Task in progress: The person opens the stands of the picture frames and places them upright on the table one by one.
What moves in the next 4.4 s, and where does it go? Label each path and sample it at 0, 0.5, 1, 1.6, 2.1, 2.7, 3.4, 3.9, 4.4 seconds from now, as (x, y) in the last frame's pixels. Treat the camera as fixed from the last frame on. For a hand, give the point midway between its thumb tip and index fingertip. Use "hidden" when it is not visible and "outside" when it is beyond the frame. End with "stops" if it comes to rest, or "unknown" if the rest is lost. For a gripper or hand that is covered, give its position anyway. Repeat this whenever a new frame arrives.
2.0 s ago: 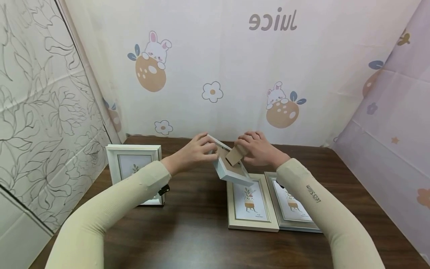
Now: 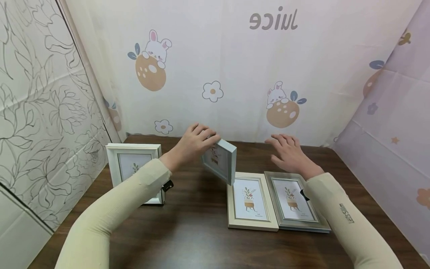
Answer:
light blue picture frame: (218, 158) (217, 157) (218, 154) (217, 154) (218, 159) (218, 161) (217, 147) (215, 142) (211, 144)
left hand: (223, 141) (227, 136) (229, 137) (228, 136) (230, 136) (230, 135) (230, 123) (226, 120) (222, 123)
right hand: (277, 149) (274, 152) (272, 155) (263, 154) (250, 156) (244, 155) (242, 143) (237, 139) (233, 141)

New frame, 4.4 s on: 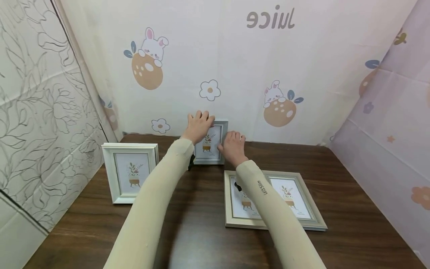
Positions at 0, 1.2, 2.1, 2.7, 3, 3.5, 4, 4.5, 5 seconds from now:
left hand: (219, 122) (221, 122) (224, 123) (234, 138) (236, 148) (233, 161) (228, 165) (224, 154) (222, 147)
right hand: (231, 140) (230, 138) (236, 143) (243, 156) (245, 165) (244, 175) (245, 176) (245, 170) (247, 164)

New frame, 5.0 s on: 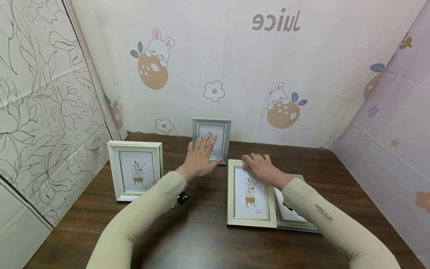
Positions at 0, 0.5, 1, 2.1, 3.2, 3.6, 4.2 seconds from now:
cream wooden picture frame: (251, 193) (253, 187) (257, 163) (262, 160) (253, 144) (257, 141) (258, 142)
left hand: (226, 147) (223, 140) (223, 135) (225, 141) stops
right hand: (250, 165) (253, 157) (262, 137) (264, 139) (274, 140) (281, 142) (284, 145)

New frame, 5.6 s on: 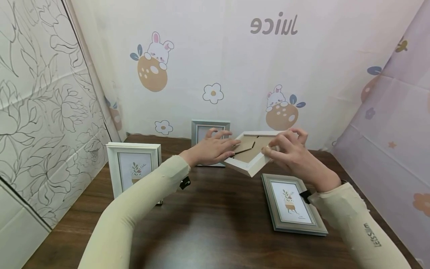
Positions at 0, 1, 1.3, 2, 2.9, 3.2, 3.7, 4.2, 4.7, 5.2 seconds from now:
cream wooden picture frame: (253, 151) (251, 153) (248, 156) (248, 156) (249, 156) (250, 153) (255, 152) (259, 156) (257, 159) (250, 161)
left hand: (244, 148) (243, 150) (241, 148) (241, 148) (239, 146) (238, 143) (233, 138) (240, 145) (240, 139) (243, 140)
right hand: (273, 155) (274, 156) (271, 159) (272, 157) (274, 149) (275, 143) (273, 135) (270, 133) (265, 135) (257, 137)

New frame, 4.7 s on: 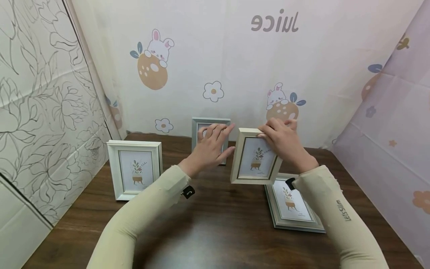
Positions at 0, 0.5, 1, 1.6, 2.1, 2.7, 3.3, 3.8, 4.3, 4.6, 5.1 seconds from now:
cream wooden picture frame: (257, 157) (251, 160) (246, 161) (232, 163) (225, 165) stops
left hand: (241, 137) (243, 138) (238, 140) (224, 143) (217, 145) (216, 147) (217, 146) (227, 150) (249, 169) (261, 182) (267, 202)
right hand: (265, 134) (257, 135) (251, 136) (236, 140) (229, 142) (228, 143) (232, 139) (260, 137) (287, 157) (292, 167) (292, 177)

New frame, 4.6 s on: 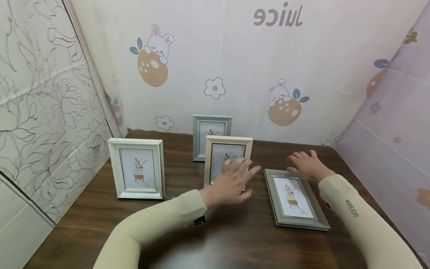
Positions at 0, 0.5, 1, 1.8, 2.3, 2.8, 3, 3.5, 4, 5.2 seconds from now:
silver-gray picture frame: (293, 198) (293, 198) (293, 197) (298, 192) (298, 191) (298, 190) (297, 186) (300, 177) (302, 173) (293, 154)
left hand: (263, 180) (269, 200) (269, 199) (260, 168) (255, 161) (255, 160) (254, 158) (253, 150) (251, 146) (247, 136)
right hand: (295, 165) (294, 175) (296, 175) (307, 167) (312, 163) (313, 162) (312, 159) (311, 149) (308, 142) (311, 145)

